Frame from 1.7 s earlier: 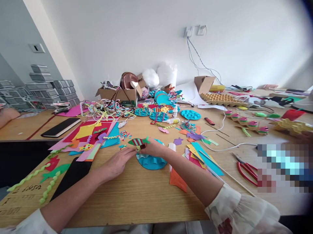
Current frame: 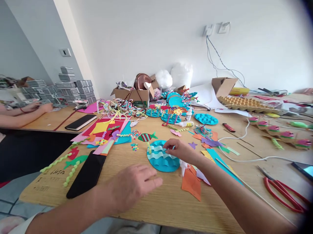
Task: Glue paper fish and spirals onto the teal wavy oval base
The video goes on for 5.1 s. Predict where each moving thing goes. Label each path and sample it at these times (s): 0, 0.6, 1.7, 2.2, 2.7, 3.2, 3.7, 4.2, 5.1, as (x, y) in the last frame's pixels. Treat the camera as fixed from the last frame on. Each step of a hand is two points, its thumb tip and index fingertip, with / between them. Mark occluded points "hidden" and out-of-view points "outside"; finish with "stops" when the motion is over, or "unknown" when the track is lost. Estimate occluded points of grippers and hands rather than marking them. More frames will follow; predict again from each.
left hand: (150, 188)/(164, 185) (128, 151)/(135, 148) (143, 157)/(152, 156) (144, 155)/(151, 156) (140, 155)/(151, 156) (138, 155)/(151, 154) (143, 156)/(151, 156) stops
right hand: (166, 152)/(163, 150) (165, 149)/(162, 148) (151, 149)/(148, 150) (152, 149)/(149, 148) unknown

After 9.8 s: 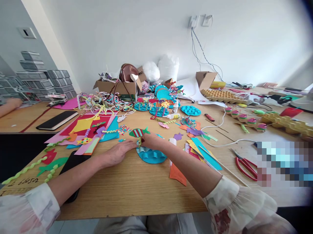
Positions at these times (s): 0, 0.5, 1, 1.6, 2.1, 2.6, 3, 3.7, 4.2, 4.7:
green paper fish with red stripes on a spiral: hidden (137, 133) (134, 138) (135, 137) (134, 135) (132, 135) (130, 134) (137, 130) (131, 134) (133, 136)
left hand: (127, 149)/(140, 147) (127, 150)/(140, 148) (134, 151)/(143, 149) (130, 152)/(141, 148) (128, 152)/(139, 150) (126, 153)/(138, 151) (129, 156)/(139, 156) (132, 152)/(141, 150) stops

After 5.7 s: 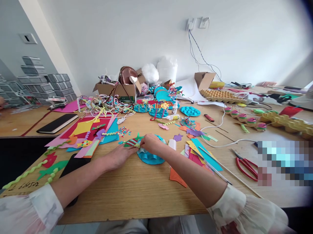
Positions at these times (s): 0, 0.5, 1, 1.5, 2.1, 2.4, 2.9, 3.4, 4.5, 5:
green paper fish with red stripes on a spiral: (132, 142) (132, 138) (132, 140) (140, 132) (139, 139) stops
left hand: (135, 153)/(143, 148) (133, 152)/(144, 149) (133, 152)/(142, 148) (131, 153)/(141, 150) (132, 152)/(141, 150) (132, 152)/(141, 150) (131, 153)/(140, 150) stops
right hand: (144, 146)/(140, 147) (143, 147)/(140, 149) (139, 146)/(137, 143) (143, 143)/(142, 143) (152, 143)/(149, 144) (160, 152)/(155, 153) (174, 153)/(169, 149) (174, 152)/(169, 151) (187, 149)/(185, 149) (167, 142)/(173, 140)

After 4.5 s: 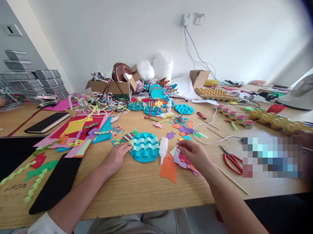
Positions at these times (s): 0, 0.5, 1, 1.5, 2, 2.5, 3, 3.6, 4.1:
small white glue bottle: (163, 148) (162, 148) (160, 145) (156, 142) (153, 145) (153, 147) (150, 147) stops
left hand: (122, 151)/(133, 147) (121, 151)/(133, 147) (122, 151)/(133, 148) (123, 151)/(133, 148) (133, 158)/(133, 149) (137, 158)/(134, 149) stops
right hand: (178, 146)/(176, 146) (159, 140)/(165, 138) unknown

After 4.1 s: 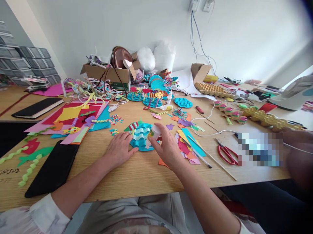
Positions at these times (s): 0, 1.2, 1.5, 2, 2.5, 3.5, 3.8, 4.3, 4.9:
right hand: (149, 138)/(151, 125) (146, 139)/(148, 134) (144, 140)/(148, 137) (144, 140)/(150, 139) (144, 140)/(151, 140) (145, 140)/(150, 138) stops

